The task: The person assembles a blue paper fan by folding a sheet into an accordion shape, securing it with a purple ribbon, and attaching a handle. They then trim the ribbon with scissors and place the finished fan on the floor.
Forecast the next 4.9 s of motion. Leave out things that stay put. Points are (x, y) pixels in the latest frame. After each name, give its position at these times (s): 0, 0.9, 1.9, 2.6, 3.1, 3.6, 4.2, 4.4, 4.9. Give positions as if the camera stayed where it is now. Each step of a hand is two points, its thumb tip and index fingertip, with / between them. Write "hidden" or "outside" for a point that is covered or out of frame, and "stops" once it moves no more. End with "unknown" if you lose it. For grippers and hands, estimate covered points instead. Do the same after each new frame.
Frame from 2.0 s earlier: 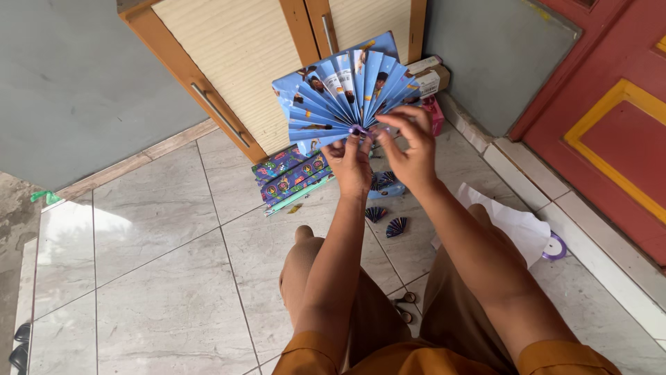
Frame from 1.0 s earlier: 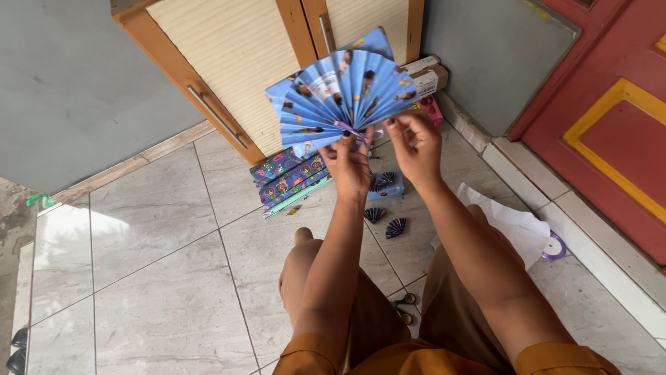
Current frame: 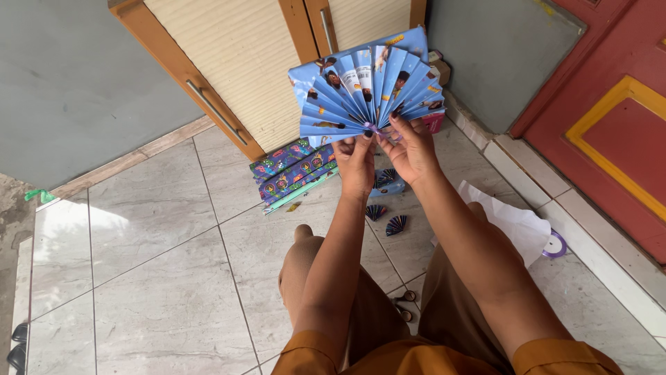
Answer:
blue wrapped gift with large pleated fan: (366, 89) (370, 91) (366, 86) (363, 86) (358, 88) (343, 88) (333, 89) (334, 90) (328, 91)
left hand: (365, 134)/(348, 119) (348, 136)/(341, 121) (358, 135)/(341, 120) (359, 135)/(343, 118) (354, 136)/(341, 123) (346, 135)/(330, 122) (338, 136)/(321, 124) (340, 135)/(322, 123) (332, 135)/(314, 123)
right hand: (396, 117)/(395, 109) (403, 114)/(396, 107) (398, 119)/(396, 100) (387, 122)/(396, 103) (386, 123)/(393, 104) (390, 120)/(387, 108) (409, 107)/(404, 109) stops

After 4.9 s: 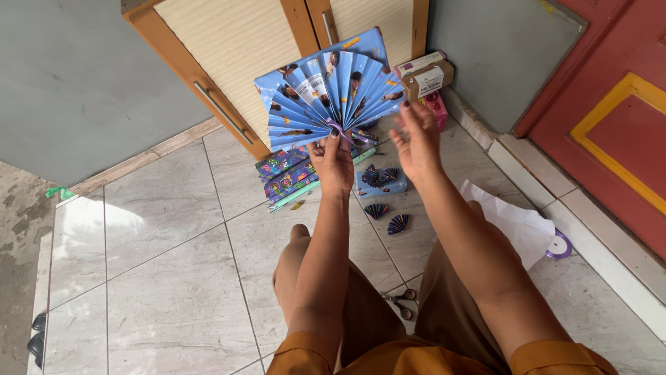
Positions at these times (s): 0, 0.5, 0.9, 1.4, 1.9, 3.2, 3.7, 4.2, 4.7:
blue wrapped gift with large pleated fan: (330, 91) (351, 94) (362, 93) (385, 79) (380, 80) (380, 80) (382, 81) (367, 91) (363, 99)
left hand: (334, 135)/(317, 123) (353, 138)/(334, 123) (352, 137)/(339, 123) (340, 139)/(324, 126) (327, 141)/(321, 132) (330, 142)/(321, 135) (327, 140)/(317, 127) (309, 134)/(294, 122) (356, 142)/(315, 134)
right hand: (406, 106)/(410, 105) (376, 124)/(375, 122) (388, 118)/(383, 120) (408, 106)/(405, 106) (402, 108)/(401, 105) (402, 106)/(401, 104) (402, 109)/(400, 108) (386, 121)/(382, 112) (383, 124)/(381, 119)

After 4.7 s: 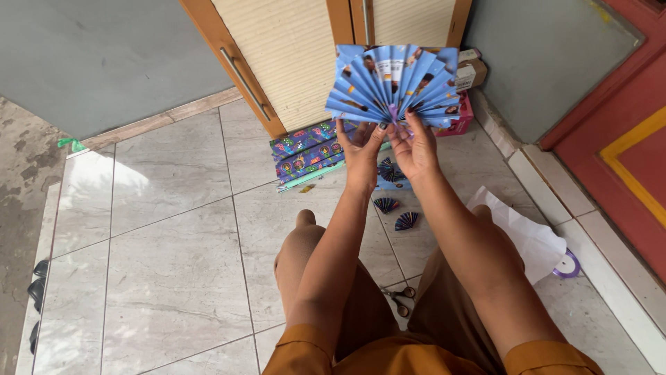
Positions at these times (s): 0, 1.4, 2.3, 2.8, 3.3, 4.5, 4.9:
blue wrapped gift with large pleated fan: (394, 85) (388, 83) (346, 78) (349, 78) (361, 79) (352, 91) (354, 93)
left hand: (382, 129)/(339, 117) (384, 132)/(360, 108) (339, 122)/(328, 112) (345, 124)/(331, 113) (354, 127)/(341, 115) (343, 125)/(336, 122) (345, 127)/(336, 119)
right hand: (411, 114)/(409, 109) (416, 110)/(407, 108) (430, 110)/(417, 107) (411, 112)/(421, 109) (422, 108)/(437, 106) (412, 111)/(420, 101) (420, 108)/(423, 105)

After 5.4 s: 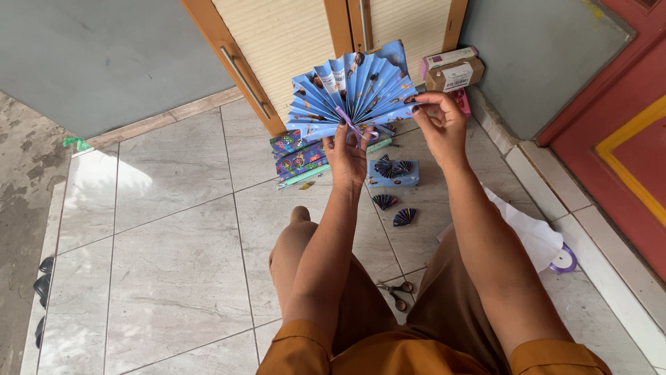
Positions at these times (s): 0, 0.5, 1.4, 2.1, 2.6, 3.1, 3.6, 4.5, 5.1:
blue wrapped gift with large pleated fan: (352, 92) (356, 92) (362, 91) (359, 91) (349, 98) (326, 175) (323, 222) (328, 226) (324, 222)
left hand: (343, 124)/(337, 119) (345, 125)/(340, 118) (354, 128)/(344, 121) (351, 130)/(341, 122) (344, 133)/(334, 126) (325, 199)/(318, 196) (319, 239)/(313, 245) (323, 243)/(311, 251) (326, 181)/(323, 180)
right hand: (415, 111)/(418, 101) (435, 109)/(433, 95) (429, 117)/(431, 103) (430, 110)/(428, 103) (444, 97)/(430, 100) (410, 139)/(411, 140) (415, 215)/(417, 217) (413, 239)/(415, 237) (429, 181)/(427, 177)

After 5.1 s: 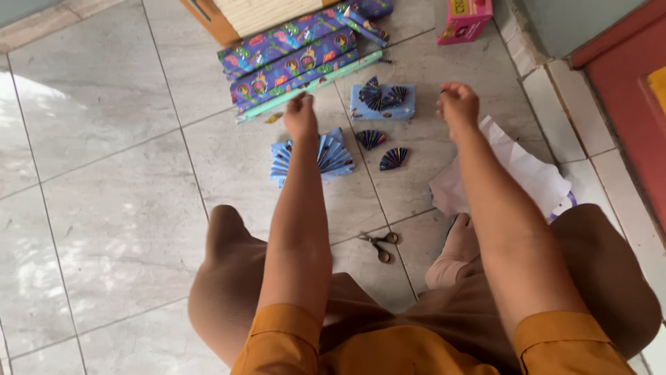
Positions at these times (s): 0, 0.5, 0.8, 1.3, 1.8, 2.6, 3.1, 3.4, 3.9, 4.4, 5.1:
small blue wrapped box: (383, 102) (383, 102) (383, 102) (383, 102) (383, 102) (376, 79) (375, 74) (372, 73) (352, 81) (318, 90) (320, 113)
small dark pleated paper fan: (370, 94) (370, 94) (370, 94) (367, 91) (373, 134) (370, 153) stops
small dark pleated fan with white back: (394, 97) (394, 97) (393, 90) (392, 94) (398, 121) (395, 162) stops
left hand: (308, 94)/(304, 90) (361, 115)/(353, 99) (361, 112)/(353, 92) (371, 122)/(370, 103) (375, 149)/(375, 135) (337, 101)/(338, 109) (326, 93)/(328, 85) (309, 85)/(321, 77) (310, 103)/(305, 93) (288, 100)/(295, 91) (290, 119)/(304, 119)
right hand: (443, 93)/(441, 87) (397, 112)/(399, 96) (392, 110)/(396, 92) (392, 116)/(395, 108) (399, 132)/(405, 129) (413, 92)/(412, 99) (418, 75)/(403, 87) (428, 65)/(410, 81) (415, 68)/(403, 87) (387, 90)/(378, 88) (394, 155)/(391, 150)

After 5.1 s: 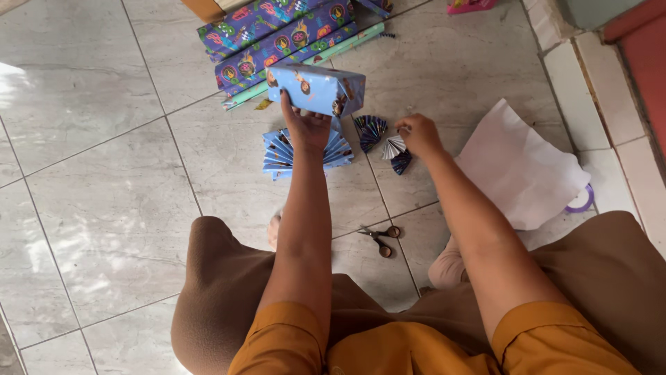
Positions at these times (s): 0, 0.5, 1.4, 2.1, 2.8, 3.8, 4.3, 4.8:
small blue wrapped box: (315, 90) (317, 94) (325, 48) (343, 46) (333, 54) (341, 48) (344, 53) (364, 67)
small dark pleated paper fan: (369, 132) (371, 136) (340, 74) (376, 93) (387, 109) (405, 88) (409, 86) (410, 99)
left hand: (283, 95)/(300, 92) (284, 99)/(304, 97) (297, 65)/(335, 50) (313, 66)/(355, 37) (299, 82)/(340, 42) (307, 77)/(342, 50) (314, 81)/(345, 53) (336, 90)/(368, 66)
right hand: (400, 131)/(397, 125) (383, 153)/(366, 131) (344, 88)/(345, 21) (388, 117)/(393, 96) (394, 122)/(401, 104) (388, 134)/(416, 93) (407, 115)/(418, 90) (406, 111)/(419, 104)

